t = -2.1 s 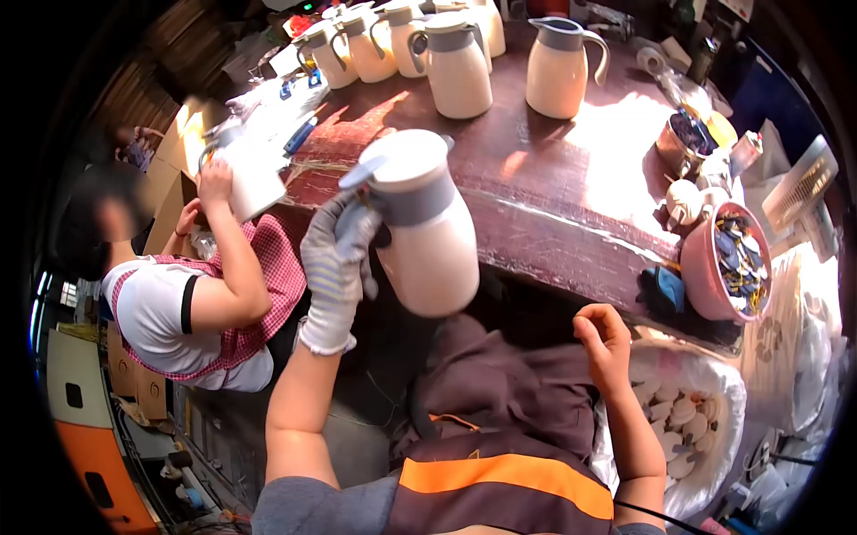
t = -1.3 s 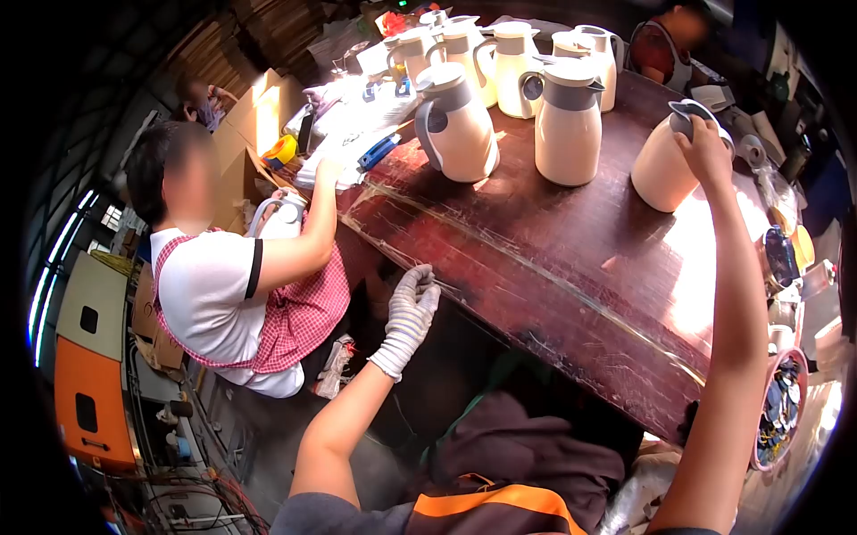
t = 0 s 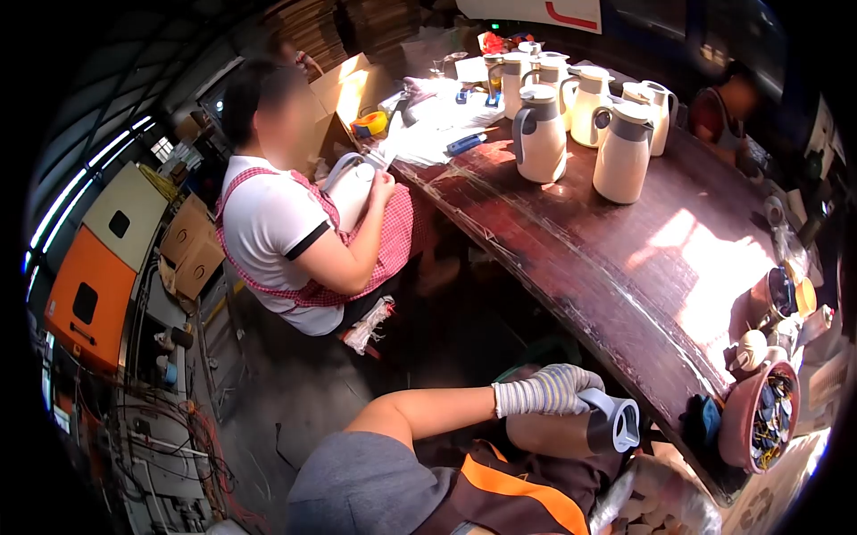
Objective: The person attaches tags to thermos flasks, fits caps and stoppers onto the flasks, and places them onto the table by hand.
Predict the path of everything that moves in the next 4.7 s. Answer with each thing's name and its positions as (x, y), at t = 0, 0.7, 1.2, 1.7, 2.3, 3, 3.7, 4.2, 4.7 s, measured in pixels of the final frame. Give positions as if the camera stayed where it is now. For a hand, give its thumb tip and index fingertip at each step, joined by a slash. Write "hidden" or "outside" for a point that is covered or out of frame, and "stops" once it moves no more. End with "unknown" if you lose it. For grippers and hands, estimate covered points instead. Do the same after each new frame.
white thermos flask with grey handle: (568, 429) (564, 427) (567, 424) (546, 424) (545, 421) (561, 429) (553, 429) (642, 425) (646, 425)
white flask stopper lid: hidden (630, 438) (630, 432) (588, 454) (610, 426) (618, 433) (614, 435) (641, 360) (647, 371)
left hand: (581, 410)/(599, 397) (576, 433)/(592, 414) (578, 430)/(594, 411) (582, 406)/(605, 394) (570, 401)/(588, 391) (583, 427)/(590, 408) (564, 449)/(577, 442) (619, 407)/(617, 406) (618, 415)/(617, 415)
right hand: (642, 486)/(643, 483) (613, 454)/(642, 417) (608, 445)/(638, 411) (567, 475)/(580, 435) (566, 471)/(589, 423) (602, 438)/(627, 408) (596, 447)/(608, 414) (740, 432)/(745, 423) (766, 398)/(774, 401)

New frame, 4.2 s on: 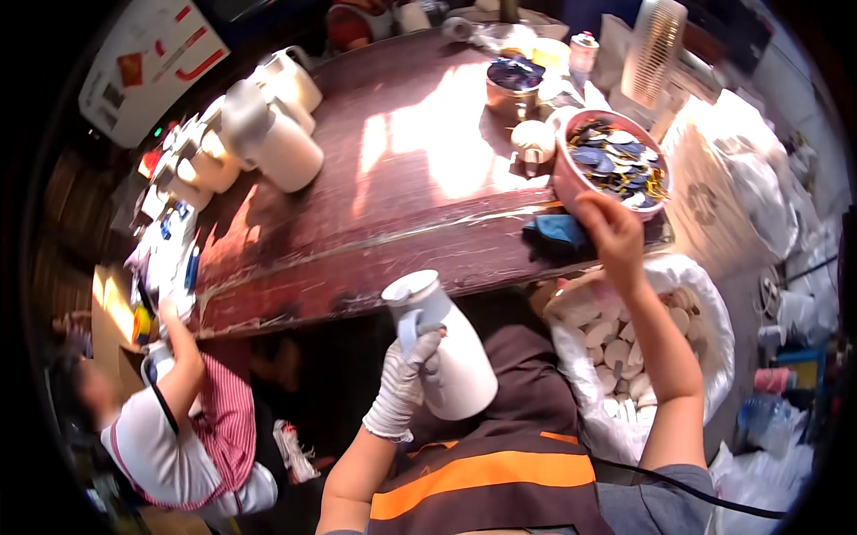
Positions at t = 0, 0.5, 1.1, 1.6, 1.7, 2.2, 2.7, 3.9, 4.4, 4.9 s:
white thermos flask with grey handle: (446, 350) (452, 347) (445, 351) (441, 348) (440, 350) (438, 350) (426, 363) (415, 381) (265, 265) (220, 199)
white flask stopper lid: (411, 285) (431, 281) (425, 286) (423, 283) (423, 284) (418, 287) (399, 304) (396, 322) (218, 230) (185, 176)
round blue tag with gold string: hidden hidden (624, 125) (498, 272) (452, 332) (396, 344) (427, 359) (448, 359) (245, 265) hidden
left hand: (438, 337)/(443, 333) (449, 340)/(454, 336) (433, 346)/(444, 343) (405, 341)/(415, 334) (414, 346)/(414, 335) (390, 347)/(393, 343) (421, 374)/(404, 347) (385, 364)/(375, 346) (219, 273)/(208, 268) (283, 277)/(260, 271)
right hand: (586, 212)/(582, 200) (585, 155)/(597, 147) (623, 120)/(623, 122) (510, 278)/(508, 268) (466, 334)/(463, 325) (466, 366)/(466, 371) (435, 370)/(425, 349) (450, 372)/(444, 366) (446, 330)/(438, 323) (371, 191)/(365, 160)

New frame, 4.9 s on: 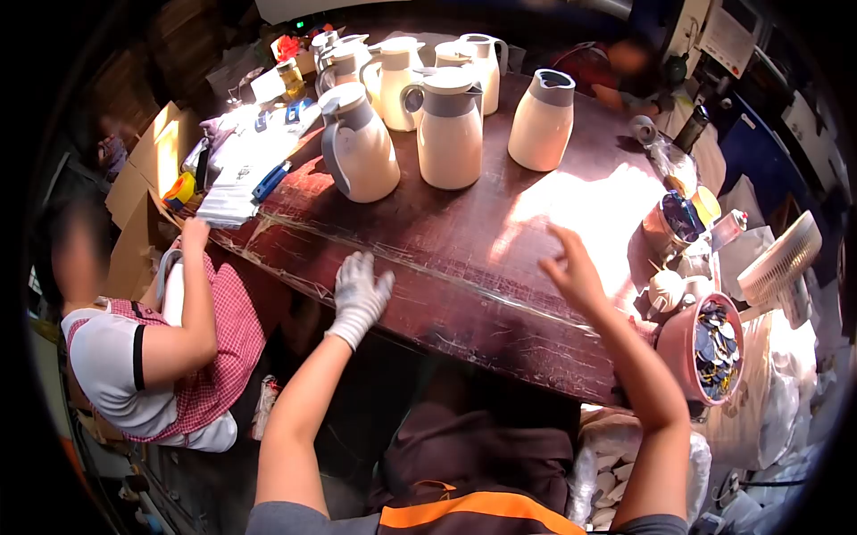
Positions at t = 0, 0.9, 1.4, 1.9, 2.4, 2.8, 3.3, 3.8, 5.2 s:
white thermos flask with grey handle: (542, 122) (566, 218) (479, 488) (492, 490) (509, 466) (507, 465) (496, 484) (505, 487) (476, 506)
left hand: (386, 272)/(362, 247) (394, 276)/(386, 257) (480, 447)/(495, 421) (497, 458)/(506, 431) (507, 443)/(512, 416) (509, 440)/(519, 417) (504, 454)/(514, 427) (512, 459)/(519, 436) (496, 490)/(504, 466)
right hand: (541, 263)/(551, 228) (613, 225)/(625, 224) (622, 463)/(626, 455) (576, 480)/(585, 467) (580, 487)/(589, 473) (580, 489)/(589, 473) (578, 493)/(588, 475) (580, 501)/(589, 481) (526, 514)/(532, 477)

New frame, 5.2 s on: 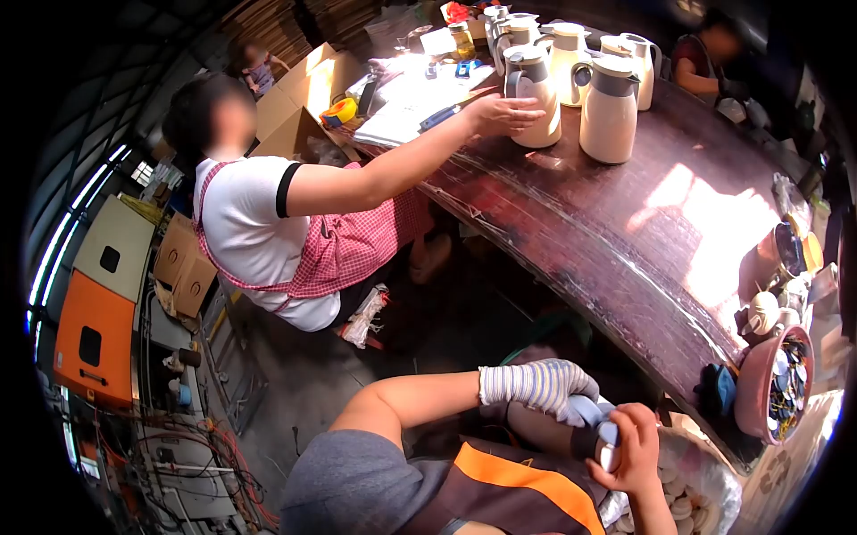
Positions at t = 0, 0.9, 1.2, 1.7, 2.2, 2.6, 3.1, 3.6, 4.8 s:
white thermos flask with grey handle: (556, 428) (575, 415) (566, 424) (556, 425) (579, 411) (599, 386) (629, 393) (626, 394) (607, 383)
white flask stopper lid: (609, 443) (641, 409) (627, 428) (612, 446) (642, 406) (653, 336) (688, 347) (685, 347) (661, 338)
round blue tag with gold string: hidden hidden hidden hidden hidden hidden hidden (789, 358) (601, 337)
left hand: (574, 426)/(587, 410) (586, 453)/(611, 426) (590, 420)/(597, 397) (572, 390)/(597, 377) (587, 447)/(614, 420) (625, 393)/(625, 375) (627, 385)/(627, 381) (622, 385)/(622, 383) (600, 335)/(597, 325)
right hand: (590, 461)/(615, 417) (626, 408)/(639, 384) (609, 438)/(635, 394) (572, 485)/(587, 434) (628, 418)/(636, 381) (653, 401)/(650, 405) (766, 408)/(769, 405) (793, 362)/(799, 360) (640, 397)/(634, 386)

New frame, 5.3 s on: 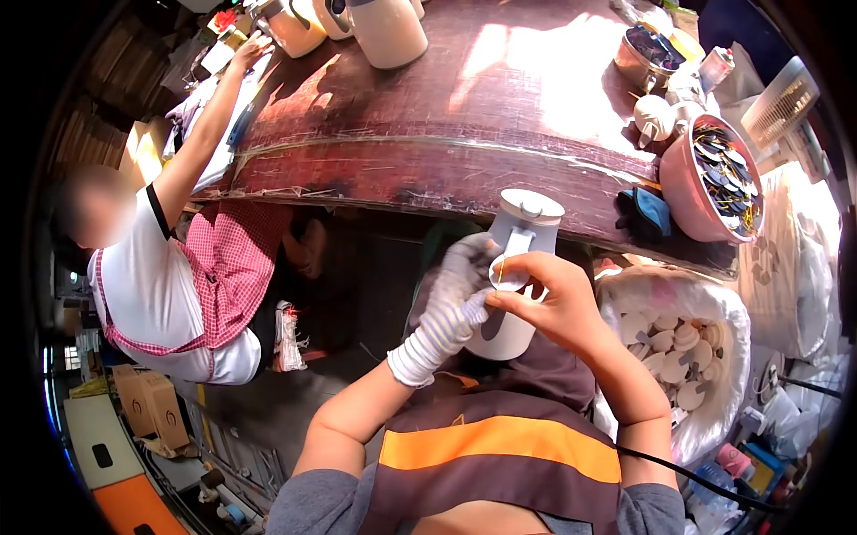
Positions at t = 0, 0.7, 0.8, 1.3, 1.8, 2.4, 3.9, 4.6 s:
white thermos flask with grey handle: (510, 278) (473, 303) (459, 293) (308, 116) (270, 54) stops
white thermos flask with grey handle: hidden hidden hidden hidden hidden outside (388, 288) (430, 337)
white flask stopper lid: (532, 205) (506, 231) (478, 216) (261, 74) (234, 28) stops
round blue tag with gold string: (508, 273) (520, 305) (479, 266) (288, 99) hidden hidden hidden hidden
left hand: (498, 292)/(494, 251) (460, 268)/(453, 253) (432, 260)/(423, 245) (283, 121)/(269, 120) (378, 154)/(363, 141) (376, 154)/(365, 141) (437, 271)/(432, 254) (474, 317)/(472, 293)
right hand: (499, 293)/(501, 268) (518, 324)/(524, 315) (527, 320)/(527, 303) (541, 312)/(540, 297) (537, 283)/(536, 268) (482, 62)/(482, 10) (627, 365)/(646, 350) (636, 364)/(642, 361)

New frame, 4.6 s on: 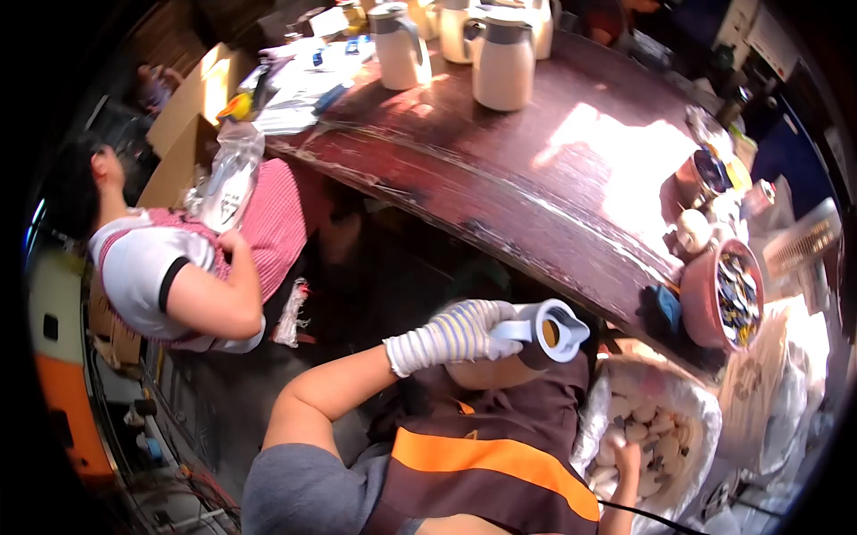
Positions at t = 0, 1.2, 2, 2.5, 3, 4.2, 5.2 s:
white thermos flask with grey handle: (516, 348) (492, 369) (506, 356) (501, 377) (597, 348) (518, 338) (565, 330)
white flask stopper lid: hidden (547, 376) (569, 350) (550, 391) (593, 302) (567, 270) (584, 277)
round blue tag with gold string: hidden hidden hidden hidden hidden (765, 282) (540, 300)
left hand: (520, 349)/(521, 330) (527, 333)/(530, 319) (528, 346)/(533, 324) (501, 374)/(521, 353) (564, 366)/(576, 325) (568, 314)/(570, 281) (537, 297)/(533, 295)
right hand: (612, 439)/(618, 438) (534, 388)/(550, 342) (554, 383)/(562, 328) (527, 421)/(536, 357) (685, 299)/(690, 272) (764, 295)/(761, 282) (569, 338)/(571, 331)

